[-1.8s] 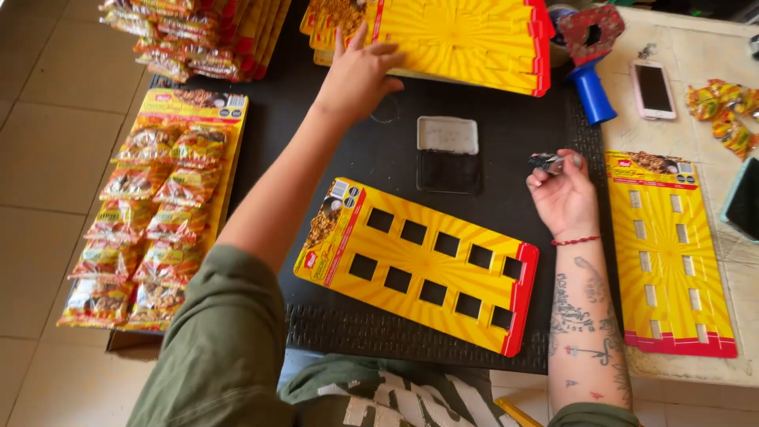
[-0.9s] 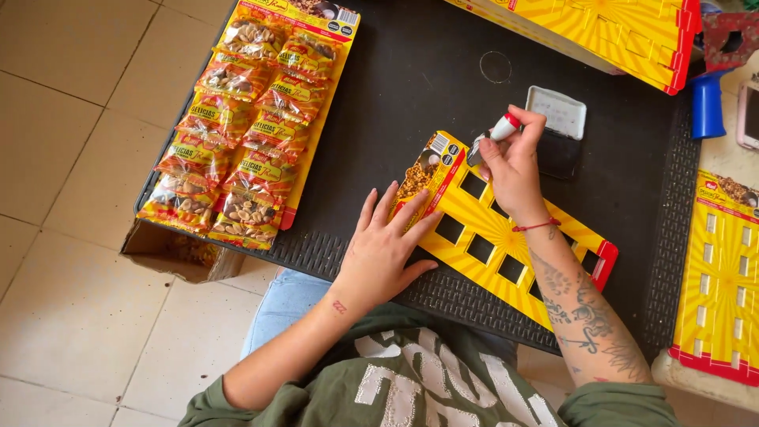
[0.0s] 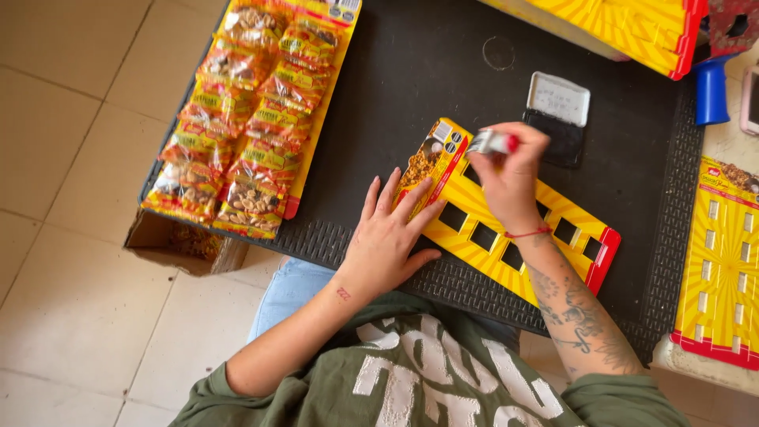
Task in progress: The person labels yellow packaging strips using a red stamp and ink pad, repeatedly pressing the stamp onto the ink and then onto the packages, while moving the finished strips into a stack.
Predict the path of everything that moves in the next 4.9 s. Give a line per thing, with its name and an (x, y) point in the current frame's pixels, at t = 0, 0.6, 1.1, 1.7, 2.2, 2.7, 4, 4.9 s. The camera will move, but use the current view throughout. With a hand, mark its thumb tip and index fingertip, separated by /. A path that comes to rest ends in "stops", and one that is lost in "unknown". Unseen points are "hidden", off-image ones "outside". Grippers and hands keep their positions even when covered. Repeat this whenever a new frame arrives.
red and white hand stamp: (493, 144) (591, 124) (656, 150) (651, 144) (504, 134) (484, 148) (485, 144) (585, 125)
yellow slotted packaging card: (504, 217) (512, 225) (575, 37) outside hidden hidden hidden hidden
left hand: (439, 256)/(443, 202) (437, 217)/(440, 226) (489, 53)/(499, 35) (518, 68)/(546, 10) (452, 253)/(439, 143) (445, 255)/(440, 152) (446, 255)/(440, 159) (445, 229)/(445, 230)
right hand: (474, 147)/(509, 129) (564, 132)/(610, 108) (671, 146)/(672, 154) (662, 142)/(672, 145) (486, 144)/(516, 118) (464, 160)/(485, 131) (466, 156)/(491, 127) (562, 130)/(598, 117)

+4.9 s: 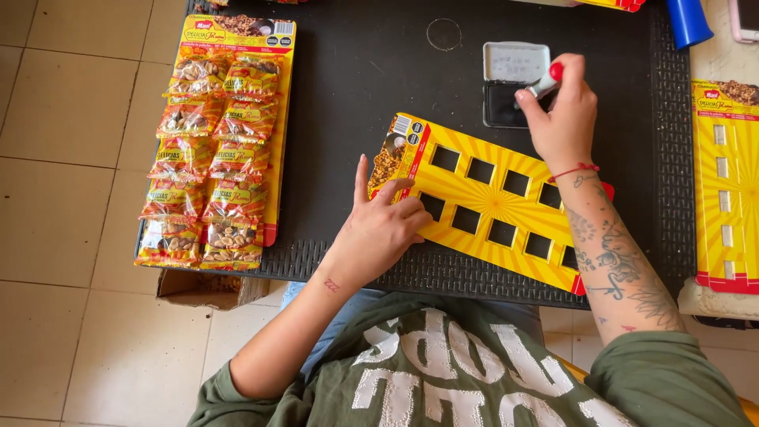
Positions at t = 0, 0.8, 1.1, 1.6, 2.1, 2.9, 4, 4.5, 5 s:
red and white hand stamp: (544, 83) (628, 74) (655, 86) (649, 86) (653, 80) (455, 116) (551, 84) (565, 77) (647, 93)
yellow slotted packaging card: (484, 202) (493, 200) (519, 164) outside outside outside outside outside hidden
left hand: (419, 222)/(420, 223) (417, 234)/(431, 221) (438, 209)/(456, 194) outside (428, 243)/(422, 131) (408, 234)/(409, 193) (423, 240)/(425, 206) (426, 234)/(449, 213) (422, 238)/(446, 200)
right hand: (523, 94)/(555, 72) (619, 78)/(631, 69) (686, 77)/(661, 83) (677, 77)/(656, 79) (679, 74)/(667, 66) (442, 129)/(463, 93) (527, 95)/(558, 73) (541, 87)/(573, 61) (673, 85)/(651, 85)

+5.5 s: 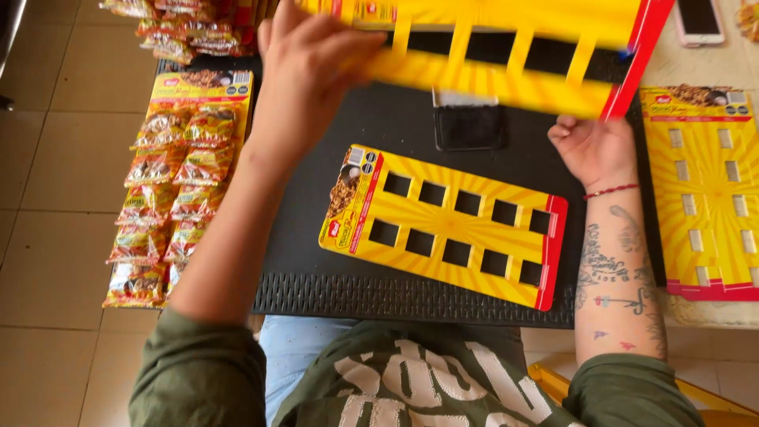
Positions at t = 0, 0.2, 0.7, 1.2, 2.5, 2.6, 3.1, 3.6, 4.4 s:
red and white hand stamp: (577, 105) (577, 104) (550, 101) (398, 134) (418, 125) (463, 94) (509, 94) (522, 96) (545, 98)
yellow slotted packaging card: (480, 36) outside (414, 26) (414, 26) (414, 26) (414, 26) (414, 26) hidden hidden
yellow slotted packaging card: (445, 225) (445, 225) (445, 225) (445, 225) (445, 225) (445, 225) (445, 225) (468, 33) (415, 19)
left hand: (370, 58)/(381, 34) outside (385, 210)/(371, 130) (373, 268)/(366, 221) (371, 265)/(364, 221) (372, 264)/(363, 217) (376, 260)/(371, 245) (373, 100)/(371, 65) (387, 226)/(354, 146)
right hand: (597, 107)/(588, 95) (601, 95)/(584, 93) (550, 101)/(561, 87) (391, 136)/(398, 112) (419, 122)/(425, 104) (454, 91)/(475, 78) (494, 101)/(517, 80) (604, 90)/(593, 95) (546, 98)/(563, 81)

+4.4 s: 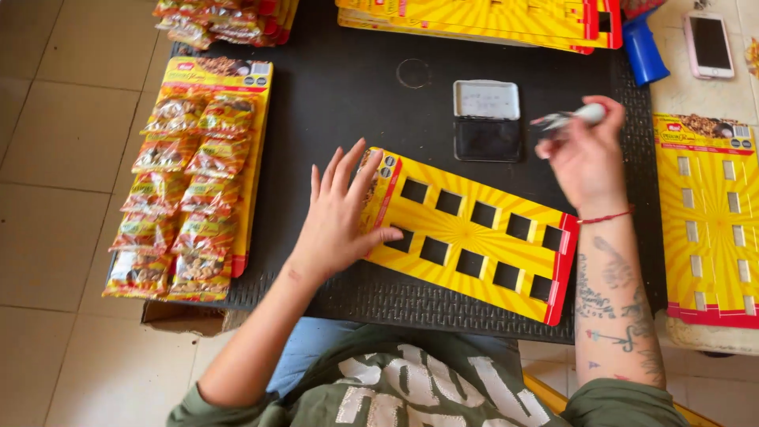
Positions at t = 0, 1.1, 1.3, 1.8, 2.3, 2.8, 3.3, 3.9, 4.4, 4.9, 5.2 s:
red and white hand stamp: (569, 120) (404, 166) (403, 166) (519, 116) (571, 107) (591, 118) (610, 128) (610, 131) (477, 136) (414, 157) (406, 166)
yellow slotted packaging card: (463, 234) (463, 234) (463, 234) (463, 234) (459, 237) (546, 64) outside outside (468, 32) stops
left hand: (406, 236)/(379, 153) (399, 274)/(383, 209) (399, 275)/(383, 209) (405, 283)/(399, 236) (398, 266)/(408, 253) (433, 101)/(423, 90) outside (420, 17)/outside (403, 225)/(371, 168) (386, 238)/(368, 199) (382, 239)/(364, 198)
right hand: (571, 120)/(589, 105) (394, 178)/(399, 146) (393, 180)/(397, 148) (502, 114)/(536, 104) (559, 109)/(586, 93) (627, 125)/(625, 123) (627, 124)/(627, 123) (634, 122)/(628, 125) (466, 149)/(492, 113) (403, 171)/(413, 144) (395, 180)/(402, 153)

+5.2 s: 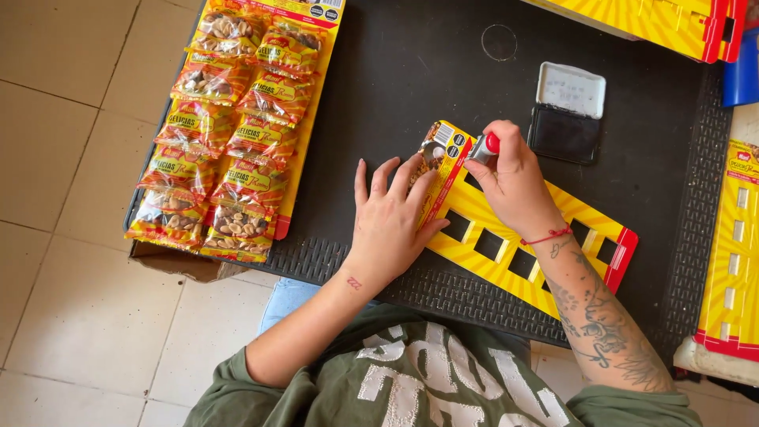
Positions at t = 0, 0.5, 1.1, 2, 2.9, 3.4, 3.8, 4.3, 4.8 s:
red and white hand stamp: (484, 148) (486, 145) (597, 123) (676, 137) (501, 135) (479, 152) (481, 151) (513, 141) (587, 123)
yellow slotted packaging card: (516, 223) (516, 223) (516, 223) outside hidden hidden hidden hidden outside
left hand: (444, 223)/(434, 176) (446, 223)/(435, 176) (454, 263)/(457, 243) outside (428, 251)/(434, 207) (424, 245)/(432, 206) (427, 244)/(435, 206) (429, 244)/(435, 207) (450, 262)/(467, 240)
right hand: (467, 162)/(484, 133) (469, 159)/(490, 130) (571, 134)/(610, 110) (697, 134)/(698, 134) (490, 145)/(513, 109) (463, 163)/(473, 127) (467, 161)/(479, 127) (493, 150)/(526, 120) (565, 132)/(596, 108)

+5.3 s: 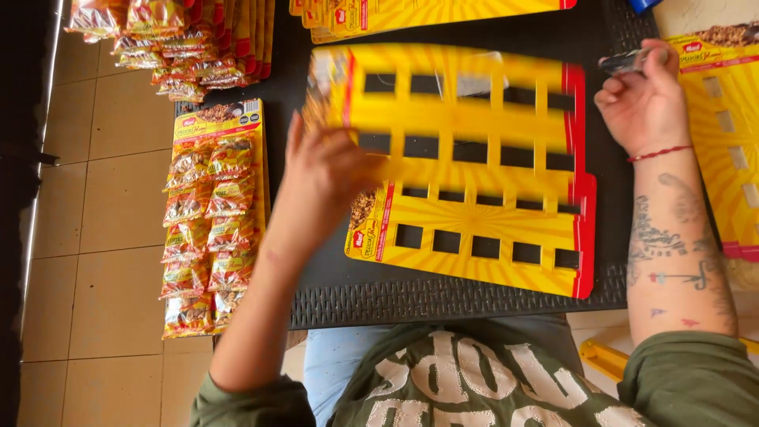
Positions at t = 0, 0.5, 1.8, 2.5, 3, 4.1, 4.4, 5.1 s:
red and white hand stamp: (625, 63) (616, 66) (397, 165) (389, 167) (485, 93) (609, 69) (548, 69) (402, 151)
yellow slotted packaging card: (445, 121) outside hidden hidden hidden hidden hidden hidden
left hand: (373, 172)/(382, 158) (391, 13)/outside (403, 267)/(398, 246) (404, 267)/(399, 246) (400, 263)/(399, 252) (393, 55)/(382, 29) (407, 238)/(395, 199) (410, 269)/(398, 240)
right hand: (650, 47)/(650, 49) (621, 61)/(637, 47) (393, 177)/(383, 147) (389, 181)/(375, 151) (477, 109)/(485, 73) (618, 62)/(629, 58) (540, 85)/(566, 46) (398, 164)/(394, 129)

